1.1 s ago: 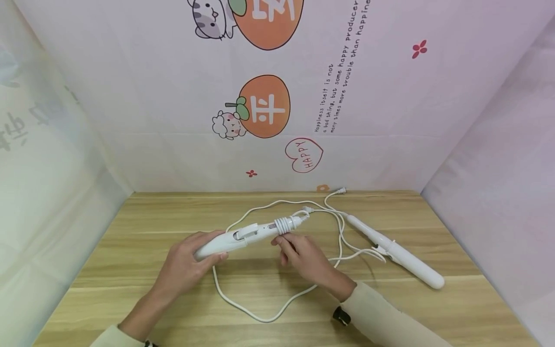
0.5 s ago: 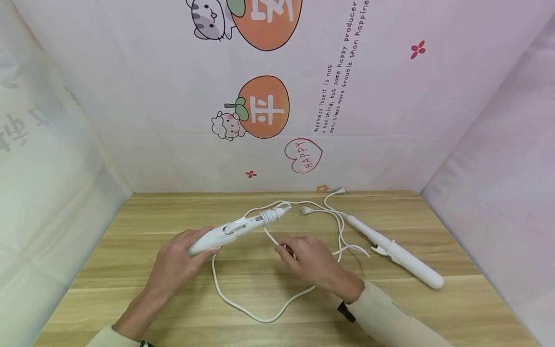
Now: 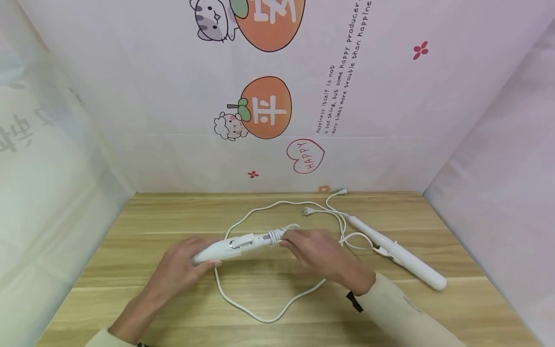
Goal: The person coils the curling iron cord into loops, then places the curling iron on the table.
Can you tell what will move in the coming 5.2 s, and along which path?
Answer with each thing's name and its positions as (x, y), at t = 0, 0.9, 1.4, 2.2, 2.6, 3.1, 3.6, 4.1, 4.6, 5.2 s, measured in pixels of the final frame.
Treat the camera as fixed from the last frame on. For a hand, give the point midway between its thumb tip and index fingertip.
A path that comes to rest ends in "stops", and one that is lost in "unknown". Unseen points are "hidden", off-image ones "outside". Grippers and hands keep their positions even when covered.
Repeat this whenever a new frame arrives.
white curling iron with cord: (245, 245) (255, 265) (254, 247) (255, 237) (247, 230) (242, 229) (250, 248) (254, 271) (253, 256) (250, 241)
left hand: (226, 251) (233, 267) (233, 251) (235, 244) (230, 240) (224, 241) (230, 254) (233, 270) (232, 260) (231, 248)
right hand: (287, 244) (288, 249) (290, 249) (284, 241) (282, 244) (283, 248) (287, 244) (288, 254) (286, 256) (277, 247)

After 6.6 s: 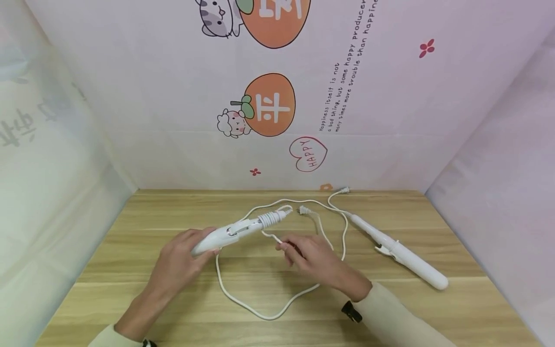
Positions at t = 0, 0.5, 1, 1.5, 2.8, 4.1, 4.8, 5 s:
white curling iron with cord: (241, 230) (255, 257) (260, 269) (261, 250) (254, 231) (258, 268) (259, 246) (258, 241)
left hand: (221, 240) (233, 258) (235, 267) (238, 253) (234, 238) (236, 267) (237, 250) (238, 246)
right hand: (284, 249) (290, 240) (291, 246) (288, 246) (285, 249) (287, 248) stops

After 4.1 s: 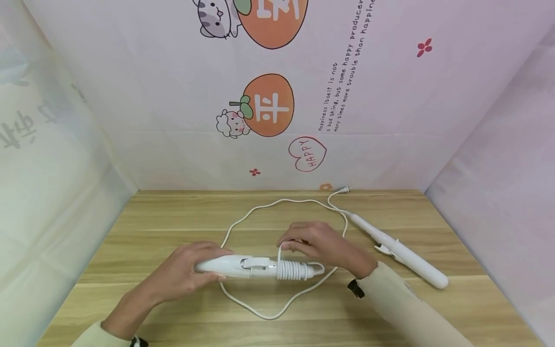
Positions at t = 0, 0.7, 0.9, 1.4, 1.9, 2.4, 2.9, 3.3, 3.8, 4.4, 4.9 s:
white curling iron with cord: (258, 268) (259, 246) (258, 241) (253, 234) (244, 224) (245, 236) (255, 261) (259, 277) (260, 254) (257, 237) (252, 231)
left hand: (235, 267) (236, 250) (237, 245) (236, 241) (226, 237) (225, 244) (234, 262) (237, 274) (236, 257) (239, 245) (235, 241)
right hand: (286, 247) (289, 248) (290, 249) (282, 251) (283, 253) (286, 247) (284, 249) (283, 260) (284, 256) (283, 247) (272, 244)

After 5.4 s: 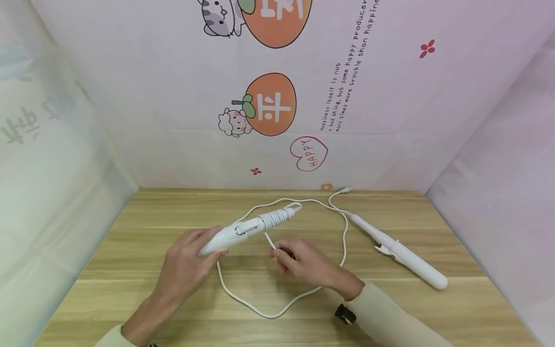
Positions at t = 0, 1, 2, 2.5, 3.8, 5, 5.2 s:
white curling iron with cord: (247, 229) (259, 271) (260, 251) (255, 238) (226, 222) (194, 230) (192, 232)
left hand: (229, 240) (239, 271) (239, 257) (238, 246) (214, 235) (187, 240) (186, 241)
right hand: (277, 258) (285, 253) (282, 249) (274, 242) (243, 219) (214, 221) (214, 224)

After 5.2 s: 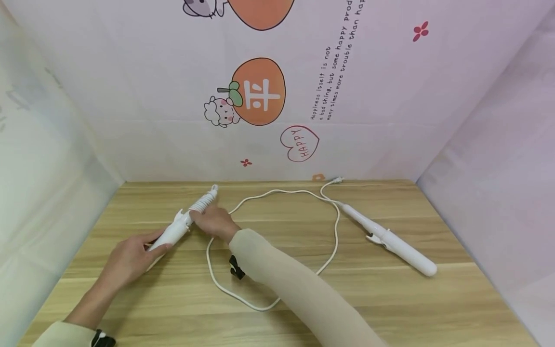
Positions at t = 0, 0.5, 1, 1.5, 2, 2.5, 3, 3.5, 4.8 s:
left hand: (174, 237) (172, 240) (172, 242) (170, 238) (168, 228) (203, 217) (230, 213) (251, 215) (297, 213)
right hand: (202, 219) (202, 225) (203, 229) (207, 228) (216, 219) (234, 216) (255, 213) (276, 215) (344, 215)

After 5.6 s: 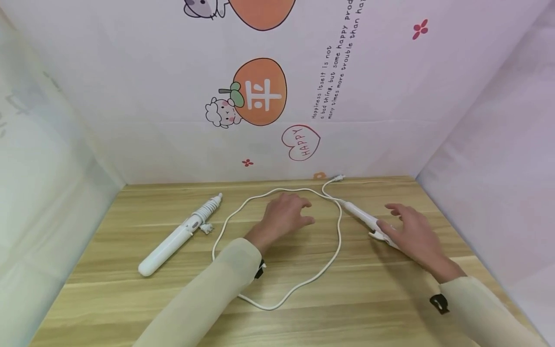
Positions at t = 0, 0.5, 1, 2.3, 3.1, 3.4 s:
white curling iron with cord: (390, 234) (390, 234) (392, 235) (389, 235) (370, 229) (358, 228)
left hand: (318, 213) (328, 213) (337, 209) (347, 213) (334, 221) (321, 223)
right hand: (387, 214) (406, 223) (408, 238) (405, 244) (393, 238) (381, 235)

